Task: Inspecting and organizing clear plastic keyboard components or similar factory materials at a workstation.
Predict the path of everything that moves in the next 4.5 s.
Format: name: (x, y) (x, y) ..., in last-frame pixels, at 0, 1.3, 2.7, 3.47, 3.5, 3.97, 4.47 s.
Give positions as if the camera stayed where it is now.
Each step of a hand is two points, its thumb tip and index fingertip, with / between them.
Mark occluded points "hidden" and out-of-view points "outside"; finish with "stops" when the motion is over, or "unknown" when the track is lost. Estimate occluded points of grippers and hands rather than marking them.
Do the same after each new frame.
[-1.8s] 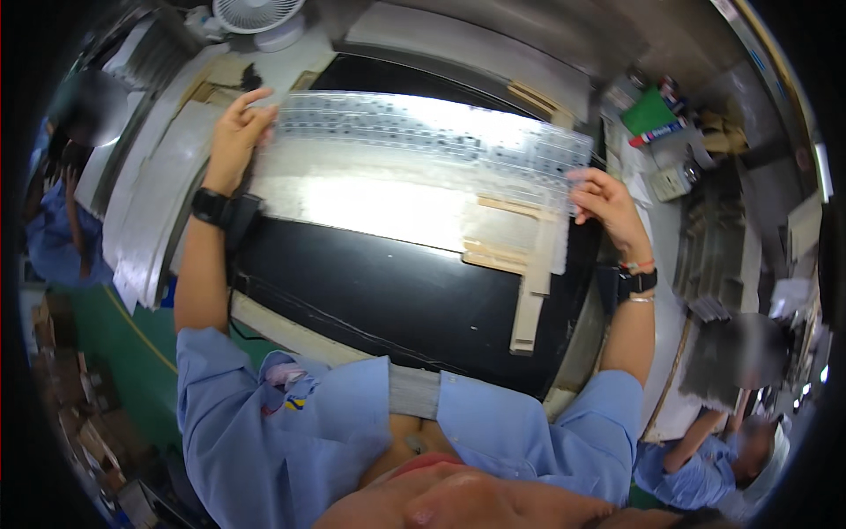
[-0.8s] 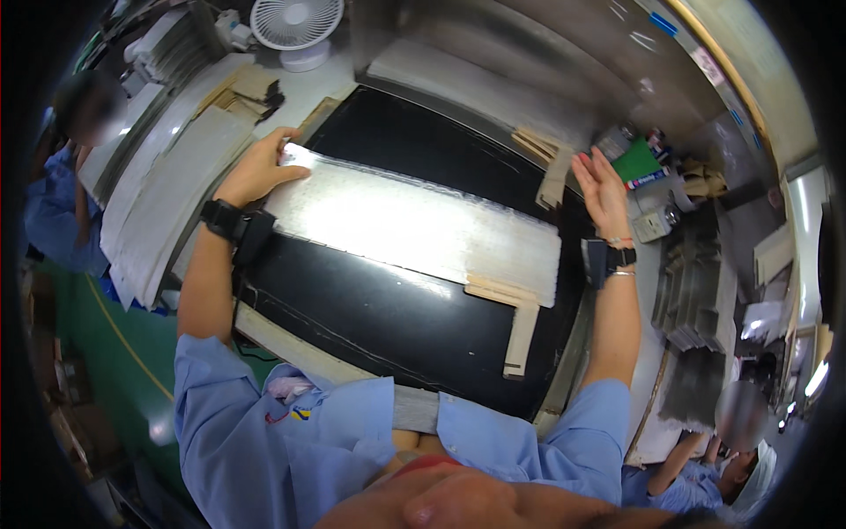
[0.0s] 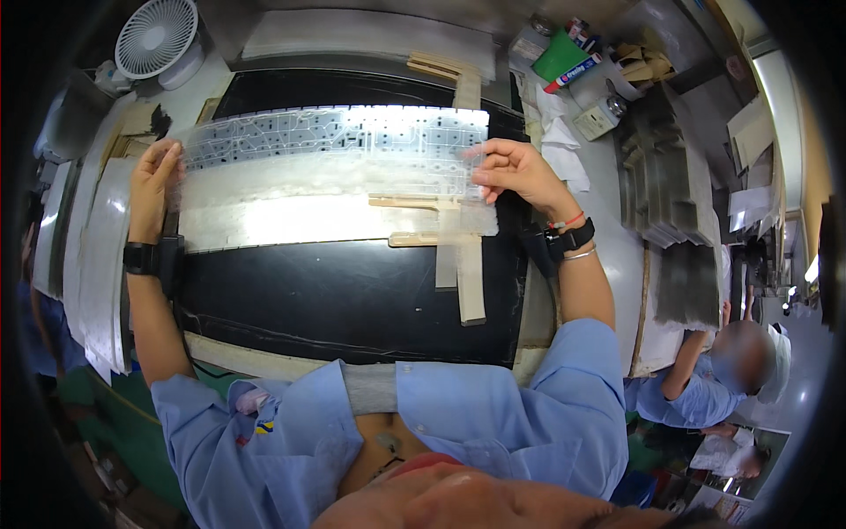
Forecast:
clear keyboard membrane sheet: (330, 152) (346, 137) (365, 35) stops
clear keyboard membrane sheet: (324, 225) (324, 225) (328, 175) (323, 175) (323, 175) (332, 181) (360, 118)
blue and white marker pen: (574, 73) (574, 73) (578, 72) (382, 121) (383, 122) (586, 70) hidden
left hand: (173, 149)/(178, 143) (189, 146)/(185, 116) (181, 169)/(183, 148) (184, 167)/(186, 148) (184, 167)/(186, 148) (180, 181)/(187, 156) (139, 173)/(142, 144)
right hand: (478, 175)/(466, 159) (522, 136)/(512, 126) (561, 76)/(564, 74) (358, 150)/(357, 143) (357, 151)/(357, 144) (561, 62)/(558, 65) (557, 68)/(562, 73)

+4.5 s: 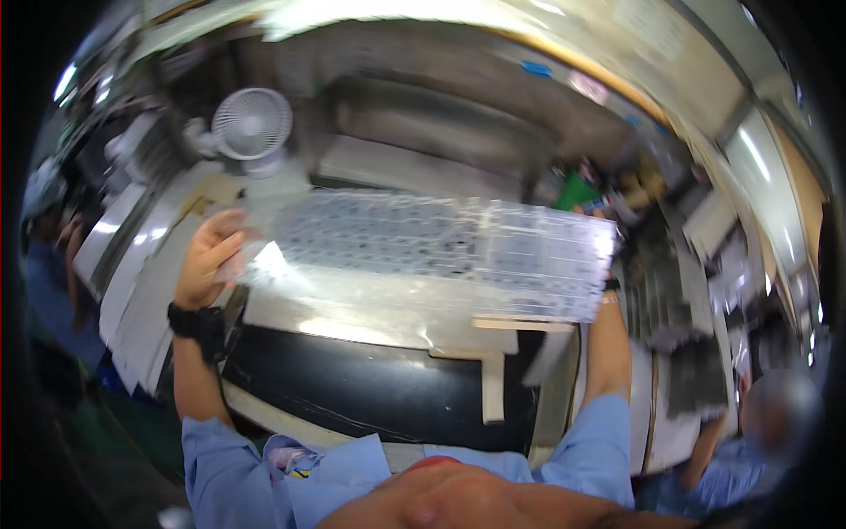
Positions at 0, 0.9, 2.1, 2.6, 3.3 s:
clear keyboard membrane sheet: (430, 251) hidden (194, 5) (204, 10) hidden
left hand: (236, 235)/(242, 212) (166, 6)/(130, 7) outside (253, 10)/(252, 5) outside
right hand: (579, 208)/(583, 212) (571, 220)/(581, 210) (450, 317)/(448, 303) (453, 303)/(450, 294) (458, 300)/(456, 294)

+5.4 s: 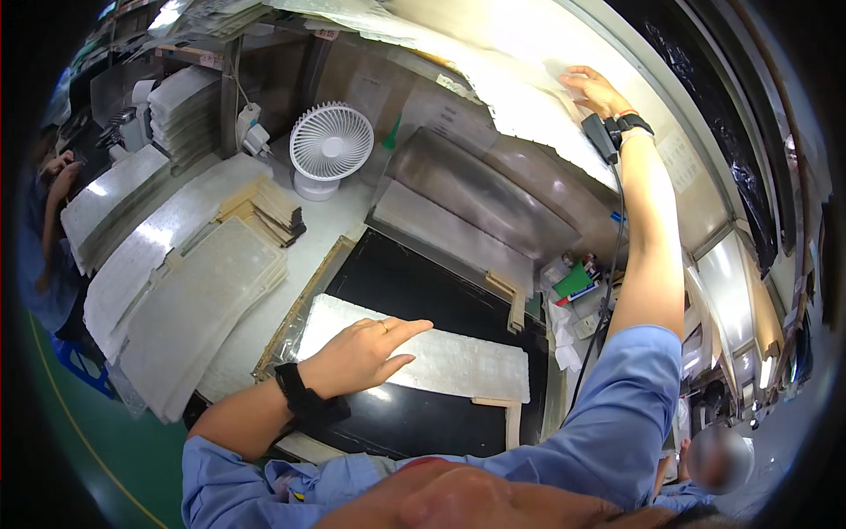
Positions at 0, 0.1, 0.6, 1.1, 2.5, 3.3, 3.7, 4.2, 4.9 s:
stack of translucent plastic sheets: (555, 119) (555, 119) (559, 121) (547, 114) (663, 161) (740, 196) (707, 171) (711, 178) (682, 180)
bundle of keyboard membranes with ribbon tails: hidden hidden hidden hidden (422, 33) (454, 52) (464, 36) (455, 49) (420, 23)
left hand: (409, 361)/(426, 325) (406, 359)/(423, 324) (403, 361)/(418, 332) (396, 358)/(409, 333) (379, 40)/(405, 3) (398, 35)/(425, 23) outside (401, 15)/(420, 5) outside
right hand: (557, 78)/(564, 72) (555, 87)/(569, 81) (563, 89)/(565, 94) (563, 91)/(570, 93) (547, 155)/(558, 128) (613, 105)/(603, 85) (599, 104)/(593, 88) (600, 105)/(593, 88) (570, 126)/(560, 126)

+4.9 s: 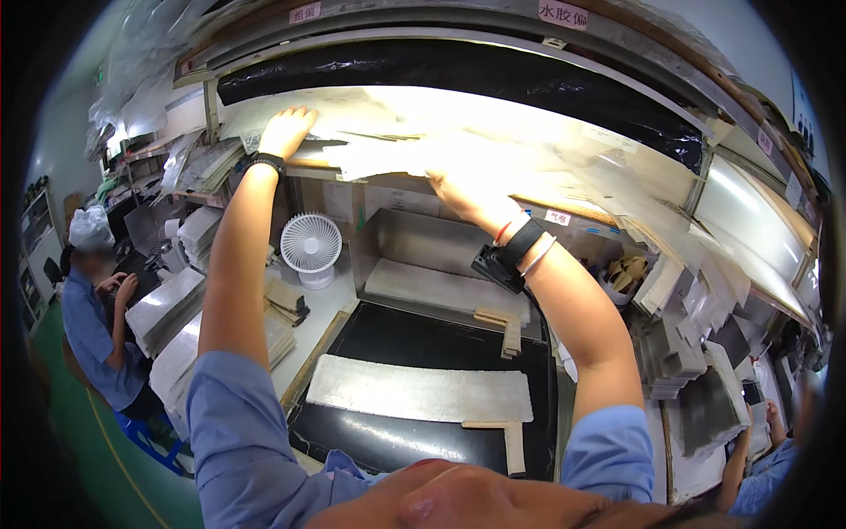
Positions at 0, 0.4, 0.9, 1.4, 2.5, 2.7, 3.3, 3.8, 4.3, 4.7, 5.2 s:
stack of translucent plastic sheets: (436, 156) (435, 156) (473, 129) (490, 135) (488, 127) (424, 133) (427, 167) (428, 164) (464, 128) (471, 124) (486, 128)
bundle of keyboard membranes with ribbon tails: (337, 132) (343, 136) (356, 135) (367, 128) (373, 139) (371, 132) (367, 111) (324, 110) (276, 200) (374, 383) (374, 383)
left hand: (304, 123)/(312, 111) (301, 139)/(309, 129) (303, 132)/(308, 127) (303, 133)/(310, 125) (328, 143)/(333, 114) (329, 143)/(330, 125) (342, 100)/(342, 99) (278, 98)/(279, 93) (182, 268)/(184, 221) (347, 393)/(348, 357) (382, 139)/(394, 122)
right hand: (431, 163)/(430, 166) (452, 181)/(446, 167) (466, 133)/(465, 129) (495, 124)/(489, 122) (503, 115)/(498, 114) (460, 155)/(449, 141) (460, 183)/(440, 163) (460, 181)/(446, 163) (477, 132)/(474, 122) (478, 123)/(476, 118) (487, 127)/(485, 122)

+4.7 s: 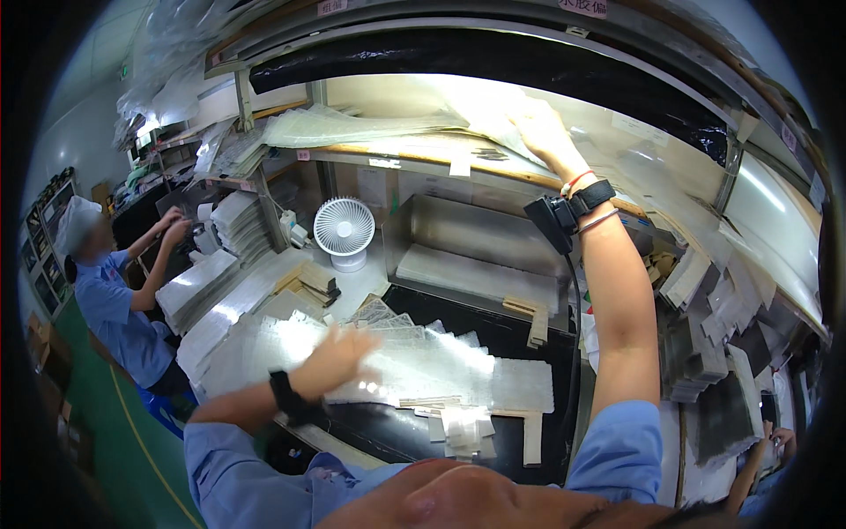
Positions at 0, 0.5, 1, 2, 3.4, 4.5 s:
stack of translucent plastic sheets: (502, 112) (517, 116) (521, 119) (529, 121) (472, 150) (482, 150)
bundle of keyboard membranes with ribbon tails: (364, 127) (375, 121) (401, 99) (382, 127) (286, 307) (395, 309)
left hand: (373, 374)/(376, 338) (416, 127)/(428, 111) (390, 93)/(397, 84) (328, 132)/(337, 111) (154, 280)/(171, 255) (300, 254)/(326, 229)
right hand: (509, 111)/(507, 106) (518, 115)/(516, 110) (523, 107)/(519, 102) (530, 110)/(532, 105) (470, 160)/(471, 145) (685, 313)/(739, 271)

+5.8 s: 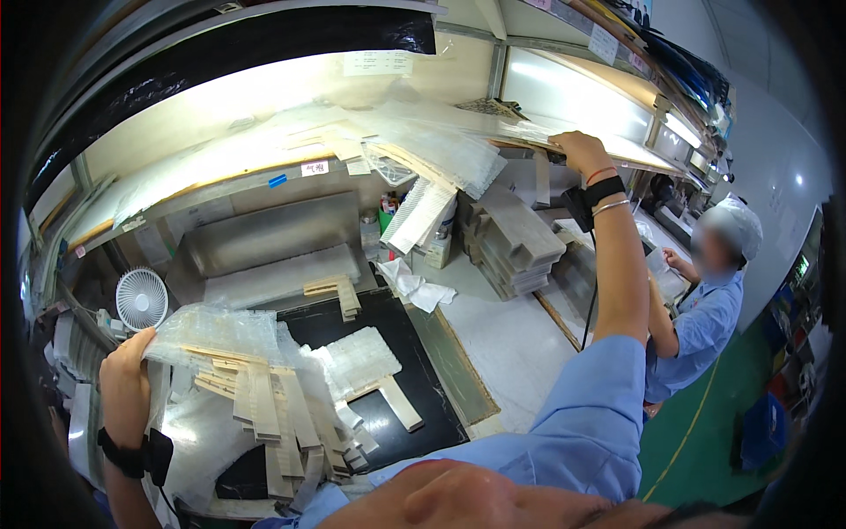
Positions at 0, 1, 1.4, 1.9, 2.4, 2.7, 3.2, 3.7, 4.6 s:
bundle of keyboard membranes with ribbon tails: (231, 357) (246, 371) (251, 384) (250, 373) (267, 370) (246, 394) (221, 363) (274, 405) (344, 488)
loose pile of clear membrane sheets: (443, 143) (436, 127) (431, 129) hidden hidden hidden hidden hidden hidden
left hand: (137, 359)/(146, 333) (155, 357)/(160, 338) (161, 375)/(168, 359) (181, 385)/(175, 360) (236, 414)/(223, 370) (250, 410)/(243, 364) (176, 400)/(167, 358) (229, 472)/(211, 430) (231, 464)/(241, 423)
right hand: (567, 156)/(552, 138) (468, 122)/(442, 99) (527, 198)/(502, 139) (412, 392)/(354, 310) (329, 370)/(322, 297) (285, 381)/(260, 334) (293, 312)/(289, 278) (345, 350)/(335, 327) (444, 416)/(420, 417)

